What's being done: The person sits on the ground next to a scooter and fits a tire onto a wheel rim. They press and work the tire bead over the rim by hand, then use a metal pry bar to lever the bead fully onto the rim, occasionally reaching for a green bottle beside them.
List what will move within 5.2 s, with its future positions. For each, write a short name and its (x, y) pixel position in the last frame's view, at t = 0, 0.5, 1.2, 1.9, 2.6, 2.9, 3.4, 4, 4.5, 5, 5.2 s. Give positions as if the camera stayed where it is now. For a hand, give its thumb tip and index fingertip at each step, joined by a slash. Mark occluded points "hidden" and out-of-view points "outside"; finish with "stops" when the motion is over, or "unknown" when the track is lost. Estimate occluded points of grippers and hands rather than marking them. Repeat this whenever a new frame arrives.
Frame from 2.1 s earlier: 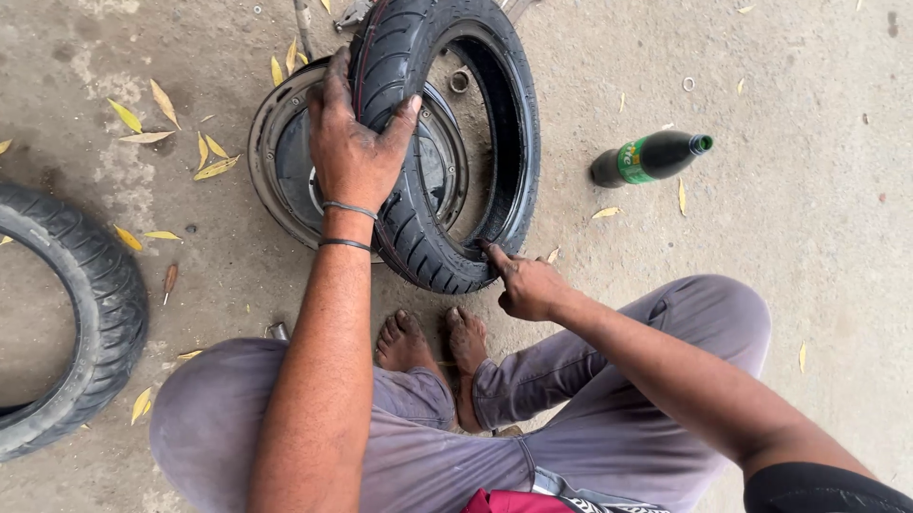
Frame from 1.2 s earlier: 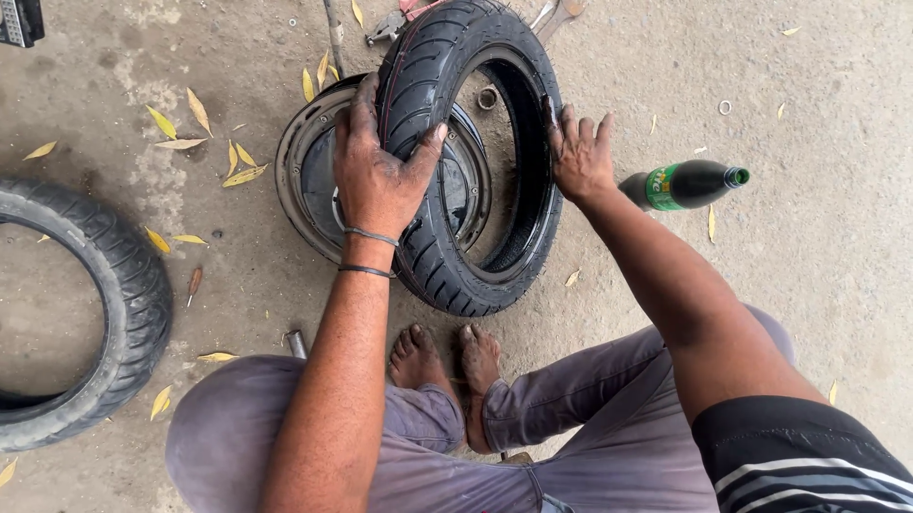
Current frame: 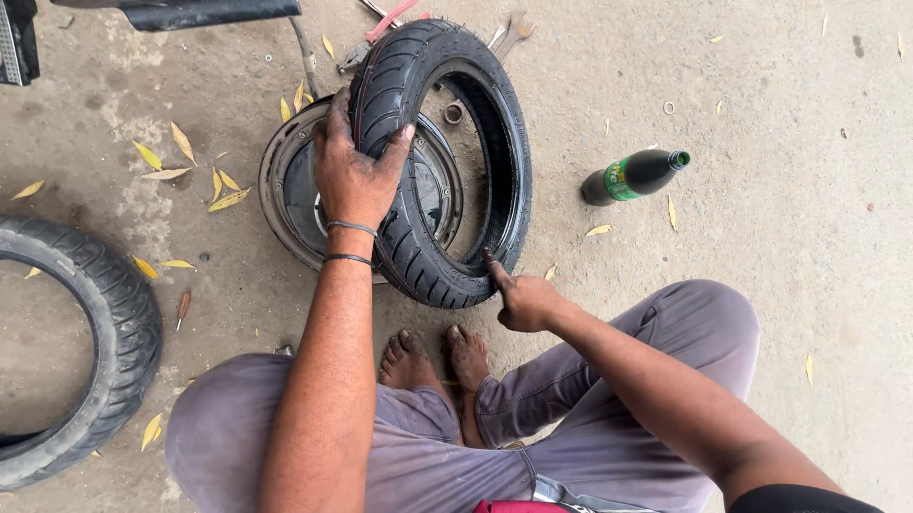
new black tire: (441, 162) (441, 163) (442, 163) (442, 163) (541, 262) (536, 296) (511, 376) (354, 272) (393, 227) (374, 177) (376, 175)
left hand: (409, 132)/(343, 87) (408, 129)/(342, 86) (402, 131)/(340, 92) (414, 136)/(348, 83) (514, 251)/(499, 238) (531, 266)/(516, 291) outside/(568, 457) (219, 240)/(203, 253) (258, 207)/(252, 195) (236, 121)/(208, 129) (243, 131)/(224, 138)
right hand: (511, 309)/(494, 253) (513, 278)/(512, 246) (479, 249)/(493, 254) (487, 308)/(495, 246) (632, 202)/(584, 183) (607, 239)/(597, 230) (764, 439)/(639, 289) (432, 263)/(425, 164) (474, 196)/(506, 150) (452, 117)/(475, 92) (449, 118)/(480, 88)

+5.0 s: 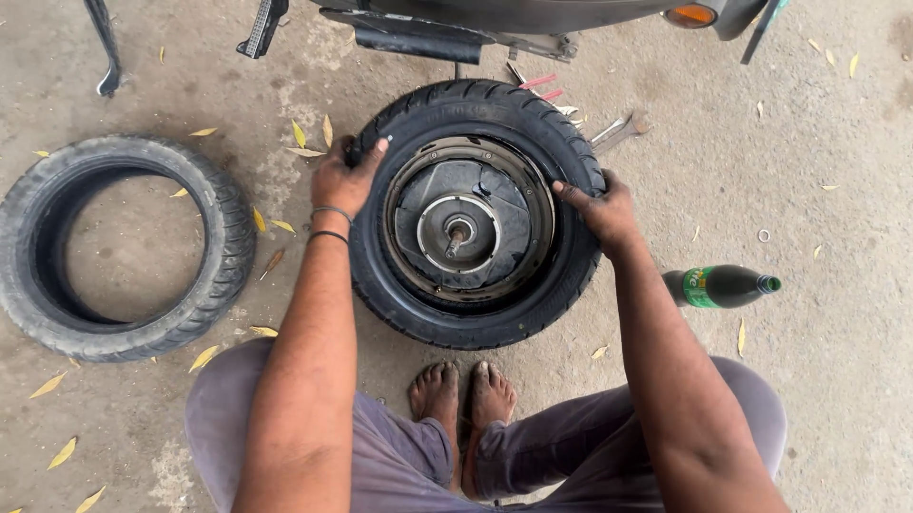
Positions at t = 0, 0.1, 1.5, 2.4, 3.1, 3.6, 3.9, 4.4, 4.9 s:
new black tire: (474, 215) (476, 214) (473, 213) (465, 216) (474, 224) (493, 216) (508, 212) (468, 219) (471, 218)
metal wheel rim with hub motor: (464, 221) (464, 221) (464, 221) (467, 225) (478, 233) (488, 231) (502, 229) (475, 229) (471, 230)
left hand: (386, 136)/(358, 134) (387, 145)/(365, 144) (388, 156)/(362, 165) (373, 169)/(349, 167) (404, 172)/(364, 158) (423, 171)/(379, 149) (441, 167)/(393, 141) (378, 178)/(356, 165) (370, 185)/(351, 170)
right hand: (560, 187)/(586, 172) (557, 186)/(590, 170) (549, 190)/(599, 175) (561, 216)/(591, 209) (558, 267)/(592, 275) (559, 259)/(567, 280) (564, 257)/(580, 280) (613, 225)/(597, 234) (555, 175)/(573, 154)

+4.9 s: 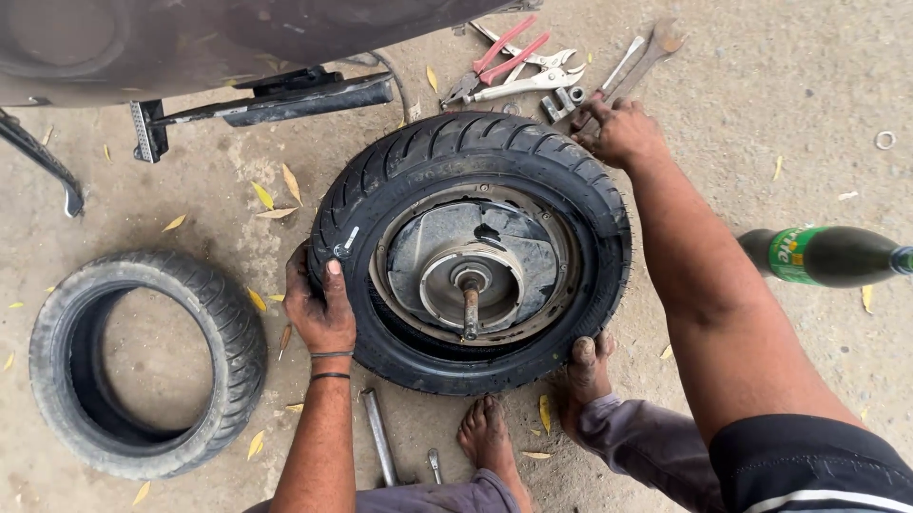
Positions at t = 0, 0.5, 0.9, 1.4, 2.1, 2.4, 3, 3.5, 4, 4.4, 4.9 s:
metal wheel rim with hub motor: (474, 266) (476, 266) (477, 266) (476, 266) (473, 267) (475, 262) (485, 260) (490, 264) (488, 259) (478, 262) (491, 273)
red-handled metal pry bar: (613, 76) (606, 78) (618, 81) (750, 103) (520, 291) (448, 306) (430, 274) (410, 294) (386, 331) (371, 324) (398, 329)
large rusty wrench: (631, 78) (630, 77) (624, 78) (627, 177) stops
left hand: (333, 263)/(314, 241) (335, 260)/(318, 240) (338, 258)/(317, 241) (343, 248)/(324, 232) (337, 244)/(338, 229) (332, 246)/(337, 231) (347, 250)/(344, 241) (352, 253)/(350, 240) (331, 261)/(347, 233) (292, 265)/(334, 251) (394, 236)/(353, 183)
right hand: (571, 138)/(589, 101) (580, 134)/(578, 110) (606, 111)/(613, 108) (701, 132)/(701, 163) (544, 266)/(563, 255) (479, 267)/(487, 255) (437, 258)/(439, 242) (425, 279)/(411, 259) (387, 291)/(392, 298) (363, 321)/(366, 309) (373, 319)/(373, 317)

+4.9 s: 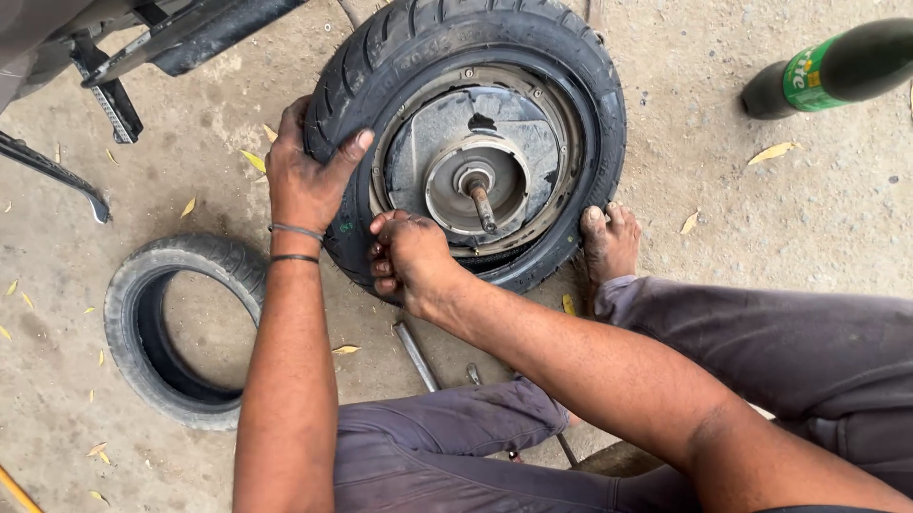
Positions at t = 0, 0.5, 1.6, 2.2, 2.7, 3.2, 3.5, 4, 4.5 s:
new black tire: (465, 145) (459, 152) (455, 160) (470, 156) (465, 157) (461, 158) (463, 159) (466, 158) (476, 167)
red-handled metal pry bar: (382, 225) (357, 237) (355, 242) (402, 249) (451, 254) (430, 249) (429, 248) (386, 231) (368, 263)
left hand: (367, 143)/(318, 102) (352, 145)/(309, 105) (298, 145)/(286, 130) (336, 111)/(312, 107) (332, 172)/(312, 173) (313, 188)/(317, 174) (315, 186)/(323, 178) (318, 186)/(325, 179) (309, 207)/(320, 190)
right hand: (375, 236)/(375, 234) (358, 241)/(359, 241) (348, 265)/(350, 266) (411, 300)/(389, 264) (462, 268)/(466, 252) (438, 261)/(447, 257) (435, 260)/(447, 255) (390, 261)/(385, 246) (363, 291)/(350, 292)

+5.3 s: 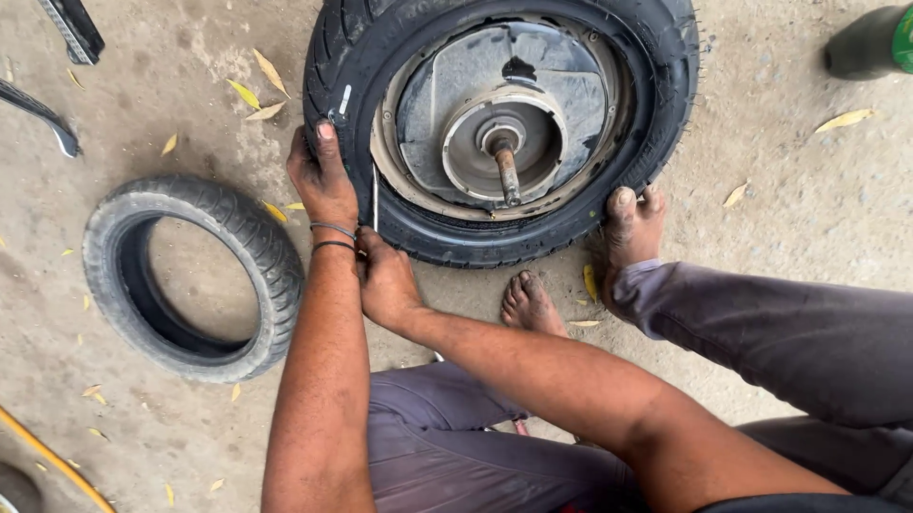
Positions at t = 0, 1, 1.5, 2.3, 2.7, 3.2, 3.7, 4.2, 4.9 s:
new black tire: (499, 114) (512, 88) (511, 91) (516, 99) (513, 95) (517, 93) (525, 84) (516, 95) (520, 96)
metal wheel rim with hub motor: (501, 123) (513, 117) (518, 108) (516, 113) (513, 105) (517, 108) (526, 99) (512, 106) (512, 118)
red-handled metal pry bar: (375, 221) (381, 290) (484, 224) (493, 206) (490, 205) (496, 208) (497, 202) (452, 211) (423, 247)
left hand: (325, 126)/(334, 124) (347, 121)/(343, 117) (348, 117)/(350, 121) (340, 119)/(354, 113) (375, 178)/(365, 170) (382, 186)/(373, 169) (392, 180)/(380, 157) (378, 181)/(366, 159) (372, 145)/(329, 122)
right hand: (362, 258)/(356, 242) (386, 309)/(381, 299) (506, 239)/(493, 223) (508, 212)/(508, 217) (501, 208)/(510, 215) (505, 215)/(506, 211) (504, 210)/(520, 211) (473, 221)/(484, 228) (412, 281)/(400, 277)

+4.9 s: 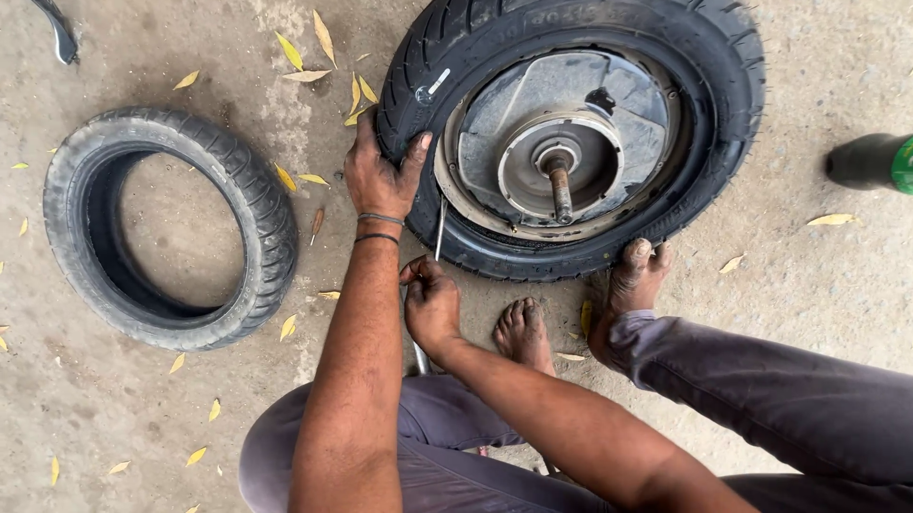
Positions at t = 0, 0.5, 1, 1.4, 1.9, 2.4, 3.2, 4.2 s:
new black tire: (571, 128) (567, 121) (548, 121) (555, 116) (552, 116) (547, 115) (557, 109) (574, 110)
metal wheel rim with hub motor: (558, 147) (563, 143) (563, 128) (566, 118) (560, 124) (552, 130) (564, 126) (574, 127)
red-handled metal pry bar: (438, 249) (439, 242) (556, 266) outside hidden hidden hidden hidden
left hand: (430, 136)/(383, 103) (434, 121)/(388, 92) (463, 96)/(405, 79) (470, 151)/(396, 111) (467, 194)/(408, 135) (402, 207)/(339, 149) (444, 150)/(397, 116) (429, 86)/(400, 76)
right hand: (419, 281)/(408, 275) (425, 276)/(415, 267) (603, 296)/(569, 286) outside outside outside outside (640, 113)/(628, 48)

